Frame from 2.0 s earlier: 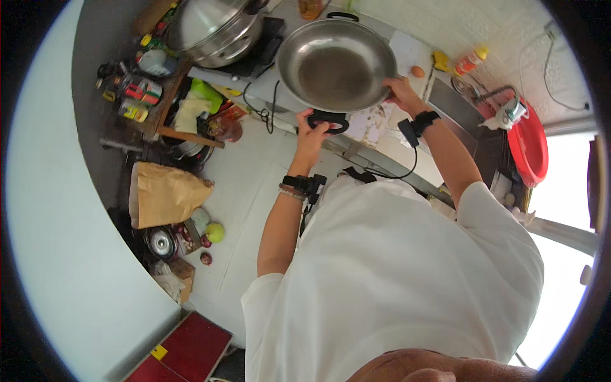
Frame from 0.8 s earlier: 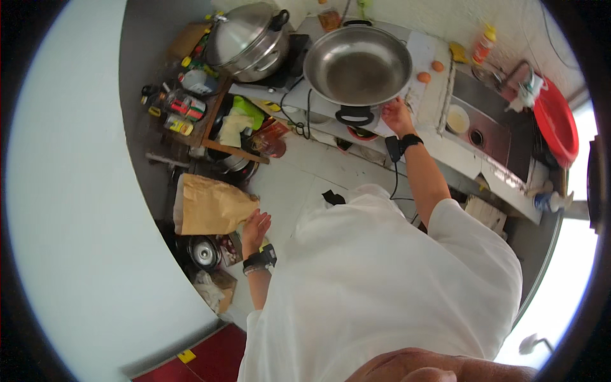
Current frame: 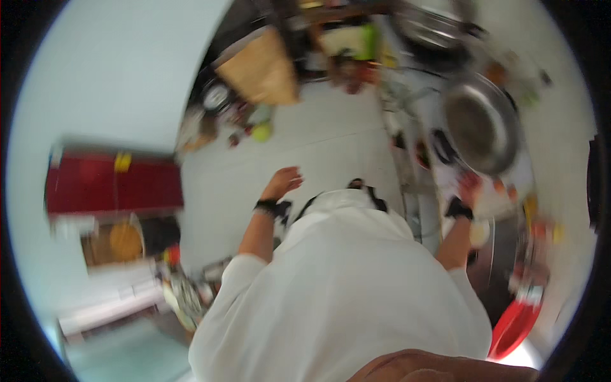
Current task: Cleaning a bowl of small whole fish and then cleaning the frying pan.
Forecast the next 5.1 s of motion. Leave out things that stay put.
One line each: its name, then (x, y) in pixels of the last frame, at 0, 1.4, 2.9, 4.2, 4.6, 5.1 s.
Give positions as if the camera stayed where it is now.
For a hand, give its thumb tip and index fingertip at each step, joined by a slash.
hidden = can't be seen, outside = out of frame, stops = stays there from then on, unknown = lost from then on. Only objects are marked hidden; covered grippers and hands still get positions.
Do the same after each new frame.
bowl of small fish: hidden (178, 280) (205, 329) stops
left hand: (292, 171)/(298, 168) (193, 266)/(197, 262) (225, 311)/(224, 307) (209, 279)/(213, 284) (144, 260)/(147, 259) (130, 254)/(131, 257)
right hand: (474, 173)/(471, 174) (268, 94)/(268, 94) (182, 321)/(186, 325) (163, 304)/(166, 308) (124, 235)/(128, 237) (123, 230)/(125, 232)

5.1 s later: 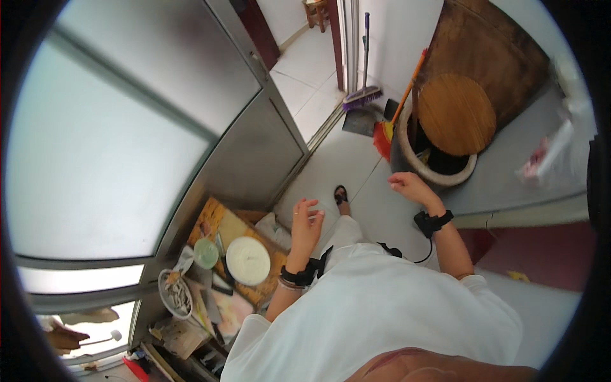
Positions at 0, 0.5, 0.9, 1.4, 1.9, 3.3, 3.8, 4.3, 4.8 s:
green towel: hidden outside outside outside (148, 3) outside outside outside outside
left hand: (322, 212)/(316, 202) (320, 58)/(317, 50) (259, 6)/(254, 4) (159, 18)/(149, 20) (139, 26)/(136, 28) outside outside outside outside
right hand: (393, 185)/(390, 180) (359, 82)/(357, 81) (328, 39)/(326, 39) (283, 31)/(281, 34) (207, 11)/(205, 13) outside outside outside outside

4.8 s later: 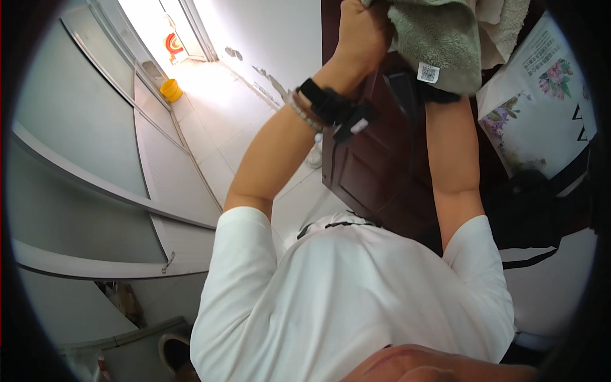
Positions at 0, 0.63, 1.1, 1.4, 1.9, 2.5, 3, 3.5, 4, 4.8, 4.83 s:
green towel: (432, 40) (411, 54) (382, 32) (382, 32) (382, 32) hidden hidden hidden hidden hidden hidden
left hand: (382, 7)/outside (387, 5)/outside (252, 220)/(233, 214) (262, 242)/(249, 242) (225, 261)/(220, 260) (184, 341)/(187, 337) (119, 290)/(119, 292) (94, 262)/(94, 262) (85, 216)/(86, 215) (93, 165)/(95, 164) (94, 162)/(96, 160)
right hand: outside outside (363, 153)/(357, 156) (340, 180)/(339, 182) (217, 265)/(217, 266) (189, 240)/(191, 235) (161, 232)/(166, 234) (130, 221)/(133, 222) (126, 200)/(130, 199) (142, 157)/(148, 154) (142, 159)/(148, 156)

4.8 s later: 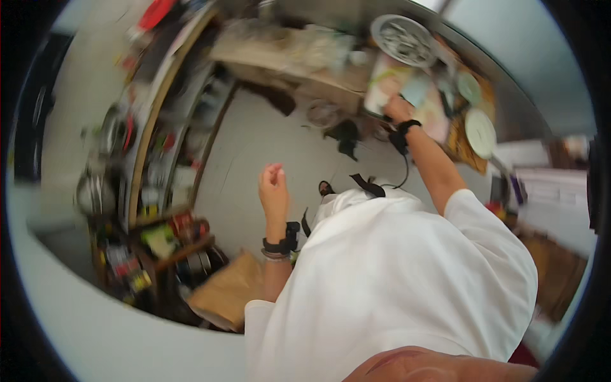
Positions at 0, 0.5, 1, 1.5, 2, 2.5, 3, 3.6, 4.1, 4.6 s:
shiny black-handled cleaver: (411, 94) (441, 113) (434, 111) (435, 101) (432, 107) (428, 108) (417, 113) hidden hidden hidden
green onion stalk: (394, 78) (390, 77) (381, 83) (376, 95) (394, 91) (395, 90) hidden hidden hidden hidden
left hand: (281, 173)/(279, 167) (372, 93)/(373, 90) (366, 92)/(364, 87) (365, 101)/(364, 93) (382, 93)/(384, 85) (304, 175)/(295, 170) (234, 206)/(228, 204) (218, 254)/(216, 256) (168, 262)/(171, 261) (151, 271)/(154, 278)
right hand: (390, 108)/(393, 100) (442, 142)/(448, 131) (441, 149)/(441, 138) (440, 140)/(442, 132) (445, 150)/(446, 137) (435, 141)/(442, 131) (334, 142)/(327, 136) (214, 168)/(211, 168) (144, 201)/(142, 205) (134, 242)/(130, 241)

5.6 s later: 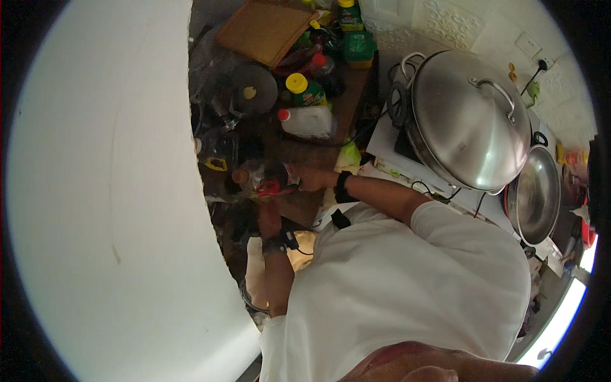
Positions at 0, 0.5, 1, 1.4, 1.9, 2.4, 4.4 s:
green-labelled bottle with yellow cap: (325, 37) (324, 36) (323, 36) (324, 36) (340, 24) (333, 24) (306, 41)
left hand: (263, 202)/(264, 194) (269, 236)/(272, 226) (268, 267)/(270, 256) (279, 262)/(279, 255) (284, 254)/(285, 248) (288, 259)/(287, 253) (290, 264)/(288, 255)
right hand: (296, 190)/(285, 175) (280, 22)/(277, 28) (325, 44)/(336, 41) (326, 37)/(337, 31) (340, 21)/(347, 23) (327, 15)/(328, 11) outside

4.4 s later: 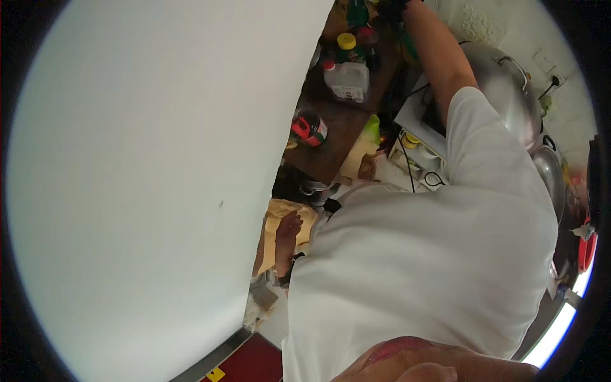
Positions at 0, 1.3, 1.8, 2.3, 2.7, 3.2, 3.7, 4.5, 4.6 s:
yellow tub with green lid: (409, 45) (409, 45) (412, 48) (387, 41) (401, 48) (389, 92) (376, 167) (412, 185) (413, 182)
green-labelled bottle with yellow cap: (358, 11) (326, 206) (326, 201) (336, 190) (341, 149) (340, 138) (343, 160) stops
left hand: (298, 222)/(297, 213) (299, 222)/(293, 221) (299, 225)/(292, 226) (305, 214)/(299, 216) (309, 179)/(302, 181) (313, 156)/(301, 152) (341, 178)/(363, 163) unknown
right hand: outside (404, 67)/(409, 71) (415, 54)/(415, 64) (390, 41)/(399, 52) (402, 57)/(401, 60) (403, 106)/(395, 104) (406, 172)/(394, 161) (401, 269)/(411, 263) (385, 272)/(395, 265)

